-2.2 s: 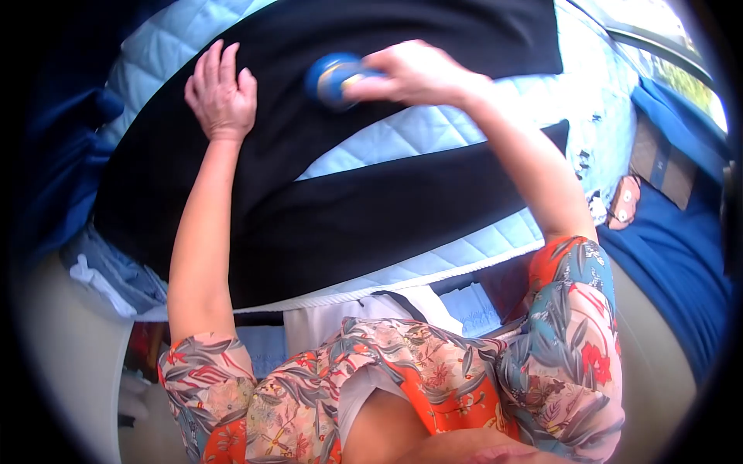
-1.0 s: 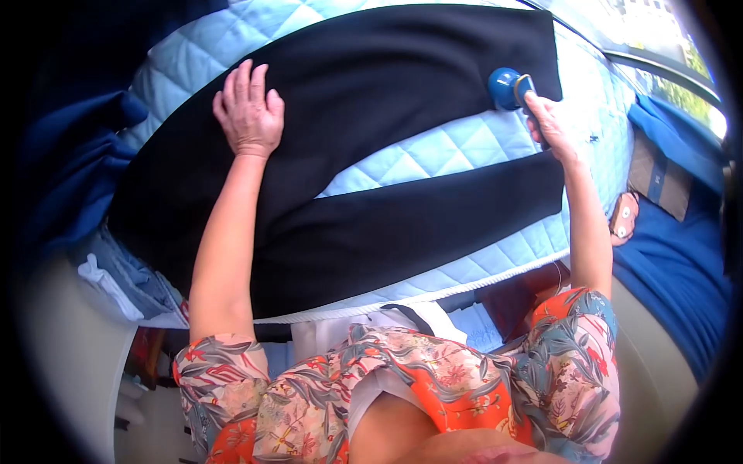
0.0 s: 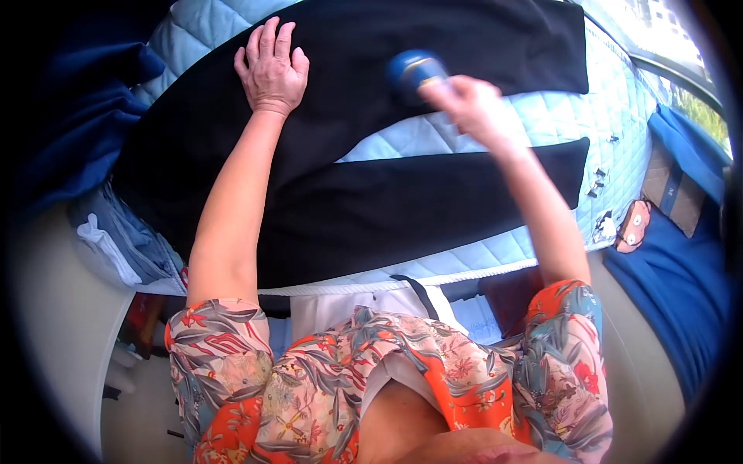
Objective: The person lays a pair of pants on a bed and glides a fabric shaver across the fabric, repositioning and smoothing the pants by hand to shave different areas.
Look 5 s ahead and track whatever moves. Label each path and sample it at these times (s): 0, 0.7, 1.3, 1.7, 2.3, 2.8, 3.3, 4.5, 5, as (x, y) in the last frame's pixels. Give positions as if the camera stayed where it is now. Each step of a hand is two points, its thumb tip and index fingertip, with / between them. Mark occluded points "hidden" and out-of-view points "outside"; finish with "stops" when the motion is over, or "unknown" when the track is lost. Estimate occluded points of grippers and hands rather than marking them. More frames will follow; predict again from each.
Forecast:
blue fabric shaver: (423, 77) (401, 117) (471, 178) (583, 193) (585, 214) (524, 203) (544, 187) (574, 239) (568, 234)
right hand: (429, 82)/(449, 97) (397, 103)/(414, 118) (471, 170)/(469, 185) (586, 183)/(572, 190) (590, 204)/(576, 213) (524, 202)/(515, 212) (544, 182)/(530, 192) (582, 243)/(570, 240) (566, 232)/(553, 234)

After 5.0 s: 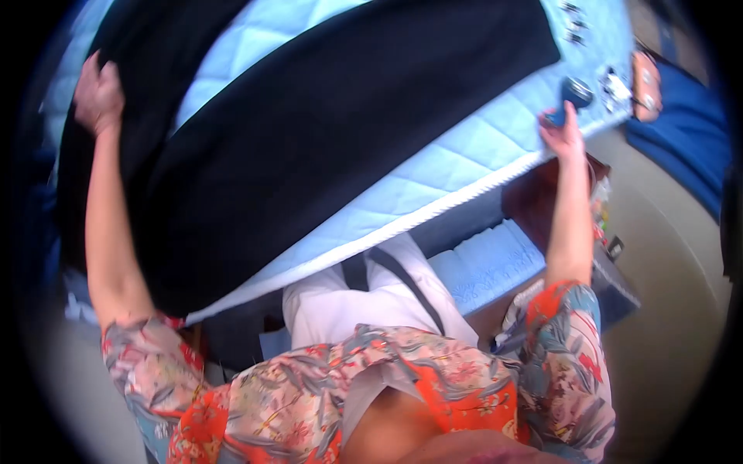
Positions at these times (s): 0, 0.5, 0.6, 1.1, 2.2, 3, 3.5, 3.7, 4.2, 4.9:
black pants: (232, 151) (232, 151) (232, 151) (215, 104) (192, 148) (206, 85) (159, 129) (151, 144) (152, 94) (221, 245)
blue fabric shaver: (570, 100) (566, 130) stops
left hand: (107, 60)/(97, 47) (104, 166)/(87, 147) (117, 231)/(103, 220) (182, 287)/(188, 286) (136, 338)/(138, 329) (119, 284)/(124, 266) (88, 331)/(81, 302) (108, 375)/(80, 330) (141, 384)/(112, 355) (171, 441)/(159, 428)
right hand: (567, 100)/(551, 109) (485, 97)/(474, 104) (489, 90)/(478, 97) (521, 70)/(516, 69) unknown

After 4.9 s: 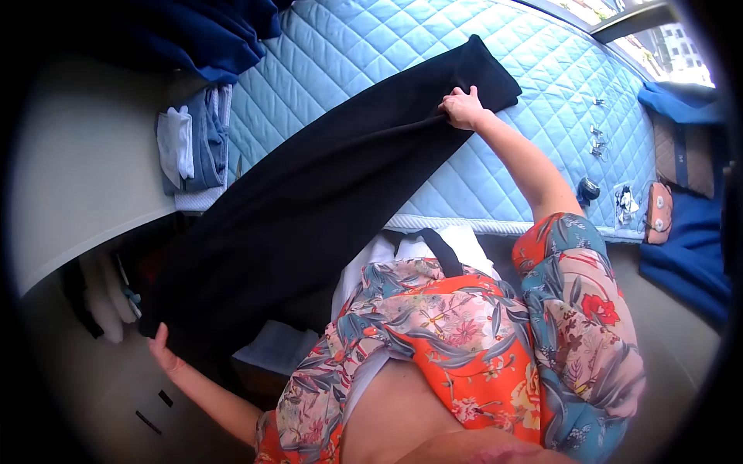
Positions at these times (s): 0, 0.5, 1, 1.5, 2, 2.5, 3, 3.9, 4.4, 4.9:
black pants: (331, 186) (338, 185) (318, 189) (305, 85) (353, 135) (354, 132) (344, 134) (325, 132) (333, 136) (335, 133)
left hand: (160, 324)/(152, 306) (208, 335)/(207, 329) (196, 328)/(194, 322) (133, 222)/(129, 211) (173, 244)/(170, 234) (174, 231)/(170, 230) (156, 219)/(146, 212) (191, 81)/(192, 83) (189, 109)/(185, 103) (299, 92)/(296, 68)
right hand: (451, 116)/(442, 110) (462, 51)/(455, 46) (517, 48)/(514, 43) (587, 27)/(582, 20) (572, 120)/(570, 101) (547, 102)/(559, 98) (546, 56)/(556, 59) (550, 29)/(558, 41) (553, 26)/(563, 40) (550, 37)/(562, 31)

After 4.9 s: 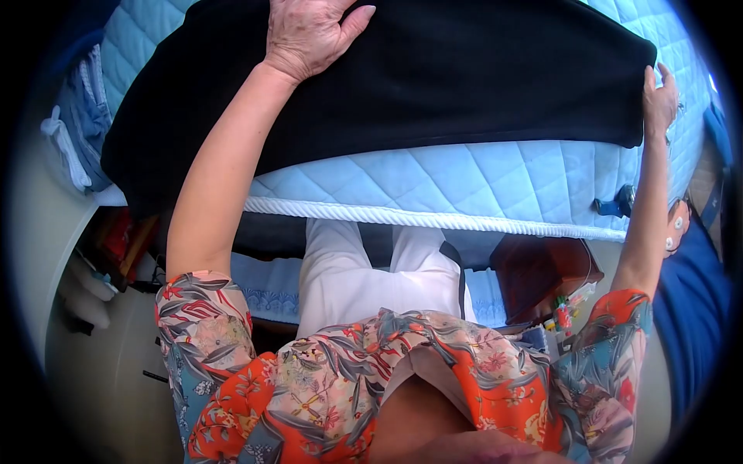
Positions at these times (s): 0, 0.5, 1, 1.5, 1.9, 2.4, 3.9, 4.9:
black pants: (383, 70) (443, 59) (443, 59) (443, 59) (424, 50) (411, 40) stops
left hand: (365, 10)/outside (361, 7)/outside (361, 10)/outside (361, 8)/outside (367, 8)/outside (369, 10)/outside outside outside
right hand: (642, 59)/(652, 59) (600, 36)/(616, 21) (650, 160)/(657, 158) (625, 114)/(623, 122) (625, 114)/(629, 122) (574, 21)/(594, 7) (578, 18)/(597, 5) (450, 169)/(441, 138)

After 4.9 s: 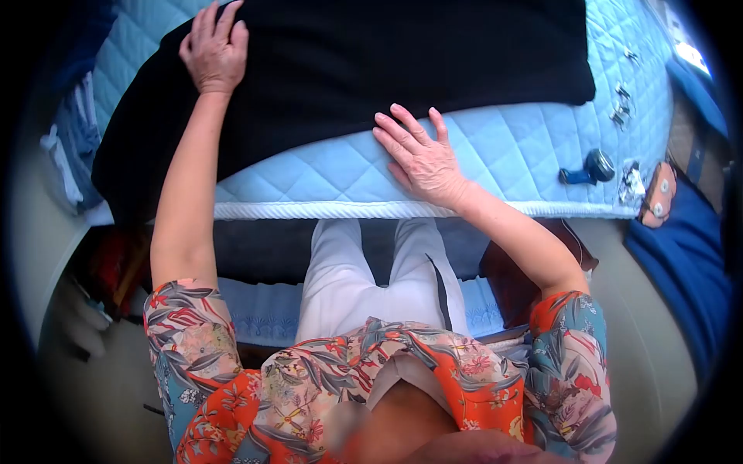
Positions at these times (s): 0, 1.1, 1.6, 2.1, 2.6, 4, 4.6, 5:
blue fabric shaver: (590, 169) (611, 172) (630, 125) (553, 31) (577, 32) (539, 48) (326, 128) (150, 206)
left hand: (242, 21)/outside (519, 111)/(533, 88) (409, 50)/(405, 19) (407, 52)/(402, 19) (408, 53)/(402, 19) (411, 53)/(403, 21) (185, 162)/(164, 151) (128, 203)/(113, 199)
right hand: (398, 164)/(382, 132) (602, 176)/(597, 176) (642, 135)/(622, 132) (559, 41)/(556, 57) (576, 40)/(589, 56) (549, 51)/(564, 69) (344, 133)/(370, 114) (167, 196)/(182, 168)

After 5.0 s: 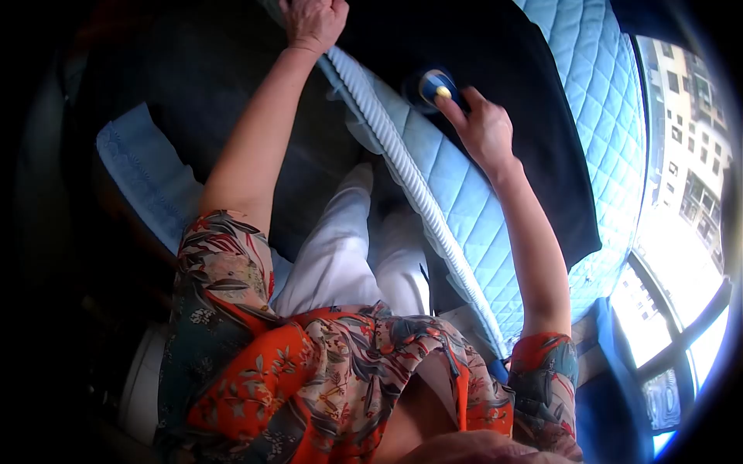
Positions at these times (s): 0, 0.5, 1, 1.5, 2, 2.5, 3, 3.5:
blue fabric shaver: (437, 92) (399, 7) (563, 89) (551, 96) (593, 194) (585, 231) (559, 206) (568, 239)
left hand: outside (334, 0)/outside outside (328, 2)/outside (501, 139)/(523, 124) (504, 151)/(532, 138) (500, 141)/(529, 128) (519, 172)/(543, 163)
right hand: (443, 107)/(465, 114) (397, 17)/(427, 24) (557, 88)/(567, 107) (552, 105)/(559, 118) (594, 204)/(589, 215) (587, 238)/(583, 247) (565, 214)/(567, 216) (572, 244)/(568, 254)

